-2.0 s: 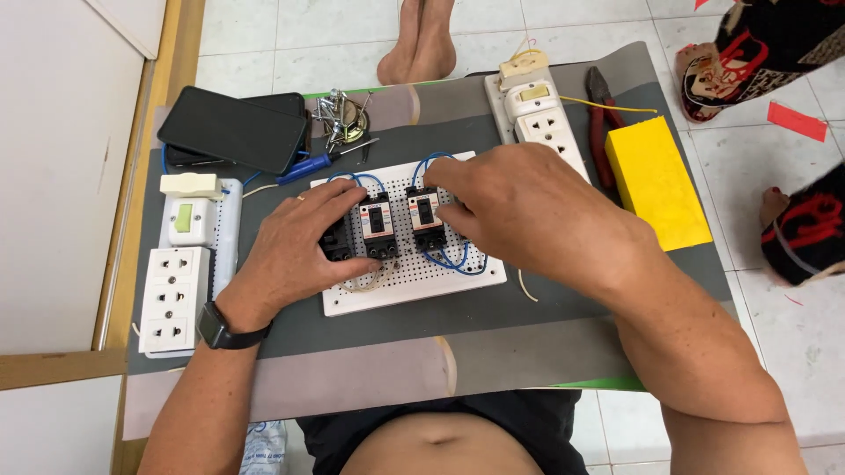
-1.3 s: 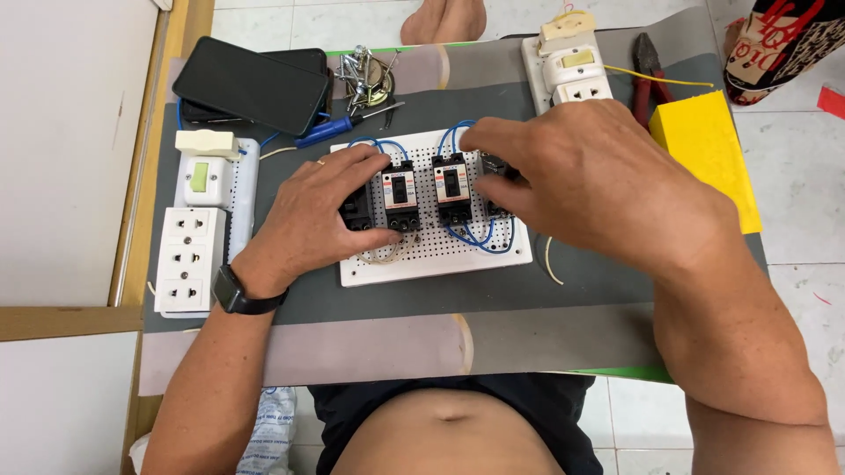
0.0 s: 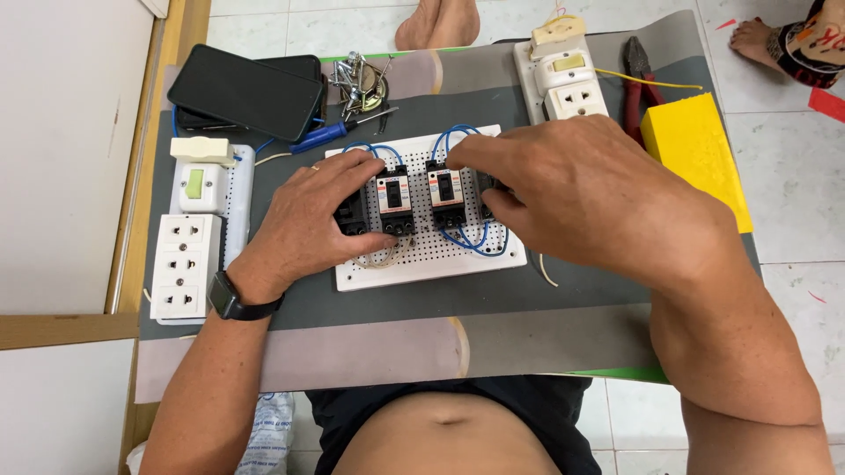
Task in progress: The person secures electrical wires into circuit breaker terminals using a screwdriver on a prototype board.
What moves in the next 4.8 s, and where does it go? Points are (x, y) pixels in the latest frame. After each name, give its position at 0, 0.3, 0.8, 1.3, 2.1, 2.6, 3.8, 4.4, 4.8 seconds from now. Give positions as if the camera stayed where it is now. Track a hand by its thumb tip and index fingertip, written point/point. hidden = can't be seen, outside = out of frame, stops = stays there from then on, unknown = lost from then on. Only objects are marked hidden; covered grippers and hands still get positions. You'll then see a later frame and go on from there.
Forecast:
right hand: (503, 192)/(469, 167) (493, 185)/(468, 160) (477, 176)/(451, 136) (493, 196)/(446, 172) (494, 210)/(454, 185) (476, 177)/(496, 173) (490, 170)/(481, 163) (485, 177)/(473, 157) (511, 195)/(458, 148)

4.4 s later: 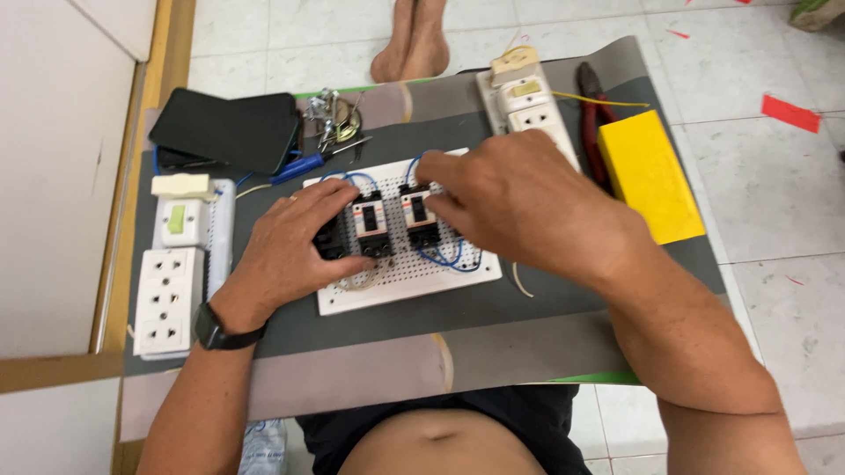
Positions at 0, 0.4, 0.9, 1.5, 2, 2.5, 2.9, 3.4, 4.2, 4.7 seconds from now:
right hand: (448, 202)/(436, 185) (474, 218)/(422, 177) (447, 203)/(438, 182) (457, 228)/(421, 188) (452, 200)/(449, 186) (442, 218)/(431, 174) (440, 196)/(456, 191) (449, 221)/(403, 201) (459, 199)/(466, 178) (474, 215)/(436, 174)

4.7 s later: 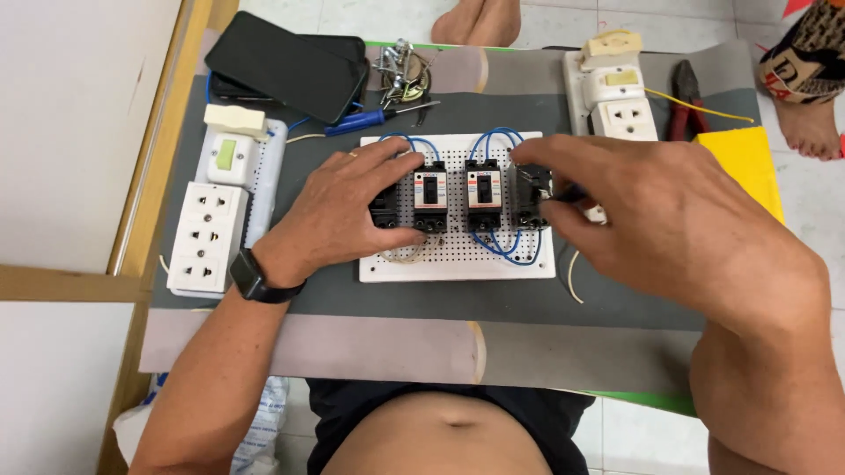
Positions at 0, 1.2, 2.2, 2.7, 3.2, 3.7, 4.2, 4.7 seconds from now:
black and blue screwdriver: (576, 194) (594, 192) (583, 208) (585, 215) (566, 235) (549, 244) (557, 241) (550, 248)
right hand: (563, 204)/(531, 151) (586, 198)/(562, 124) (579, 228)/(540, 162) (608, 201)/(595, 158) (561, 237)/(541, 205) (555, 245)/(538, 214) (561, 239)/(545, 208) (567, 263)/(526, 226)

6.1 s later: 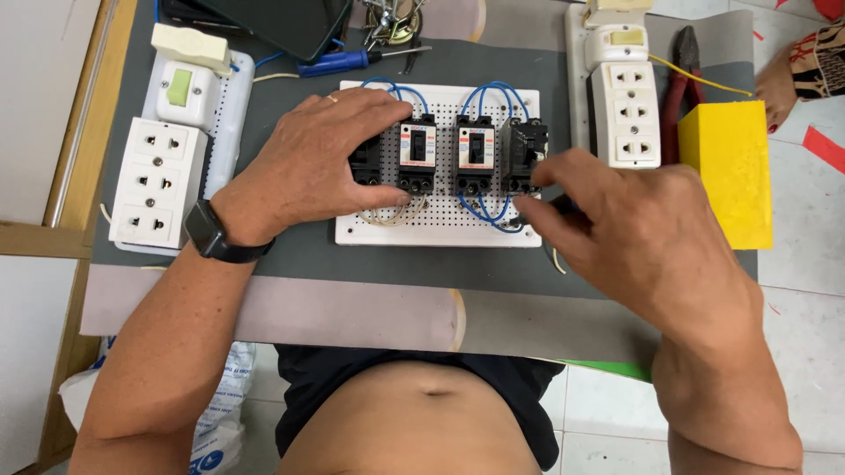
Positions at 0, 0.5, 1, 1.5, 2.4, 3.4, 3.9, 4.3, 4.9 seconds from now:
black and blue screwdriver: (564, 205) (594, 188) (599, 161) (589, 167) hidden (598, 153) (621, 152) hidden hidden
right hand: (533, 199)/(550, 181) (602, 156)/(608, 141) (614, 116)/(623, 93) (605, 129)/(607, 109) (601, 153)/(568, 142) (615, 112)/(628, 59) (600, 127)/(604, 119) (588, 136)/(571, 92) (580, 137)/(550, 100)

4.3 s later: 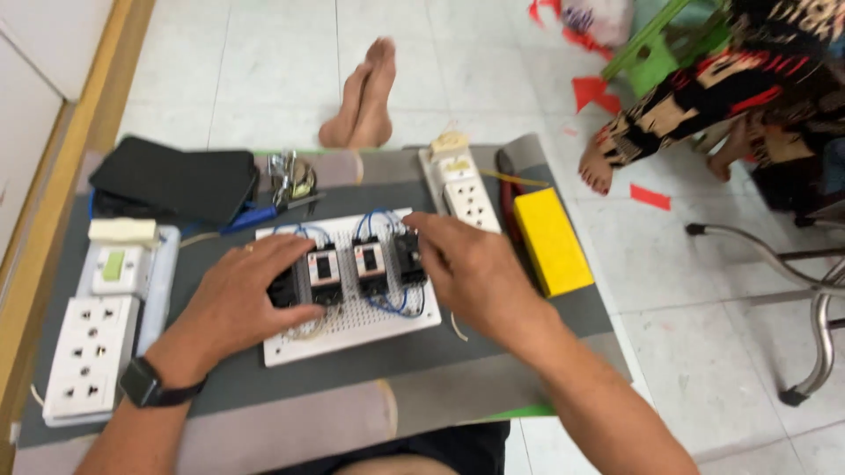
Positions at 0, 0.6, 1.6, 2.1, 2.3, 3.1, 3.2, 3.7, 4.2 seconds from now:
left hand: (317, 313)/(313, 244) (324, 308)/(318, 240) (317, 312)/(310, 244) (318, 307)/(313, 240) (316, 306)/(313, 239) (324, 289)/(314, 216) (320, 294)/(310, 218) (314, 312)/(307, 242) (315, 309)/(309, 240)
right hand: (425, 242)/(405, 220) (424, 243)/(398, 225) (417, 240)/(390, 225) (425, 236)/(389, 223) (424, 233)/(393, 215) (431, 215)/(424, 192) (434, 218)/(421, 194) (420, 260)/(380, 233) (417, 241)/(394, 221)

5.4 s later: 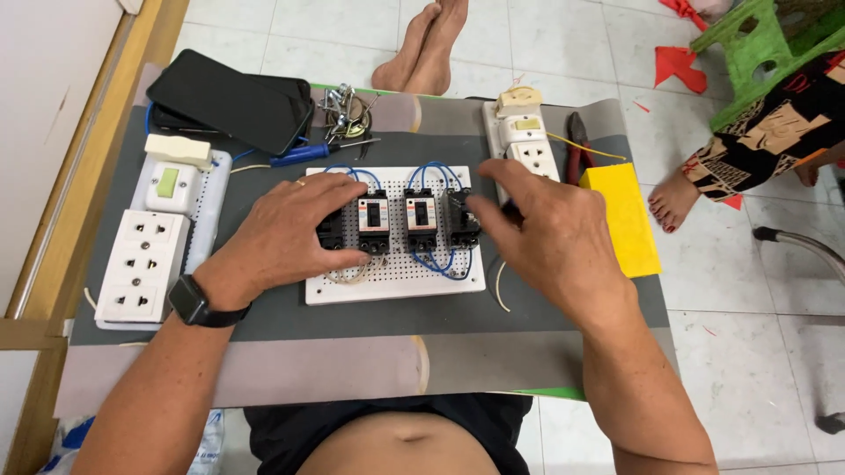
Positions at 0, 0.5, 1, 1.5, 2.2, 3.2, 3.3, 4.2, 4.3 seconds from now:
left hand: (359, 264)/(361, 185) (349, 262)/(349, 189) (341, 248)/(339, 169) (343, 263)/(341, 188) (344, 253)/(338, 179) (357, 260)/(358, 184) stops
right hand: (483, 203)/(487, 171) (491, 215)/(472, 170) (503, 182)/(520, 182) (492, 210)/(465, 163) (489, 212)/(470, 157) (488, 212)/(476, 154) (494, 209)/(475, 165) (491, 209)/(463, 184) (492, 222)/(457, 188)

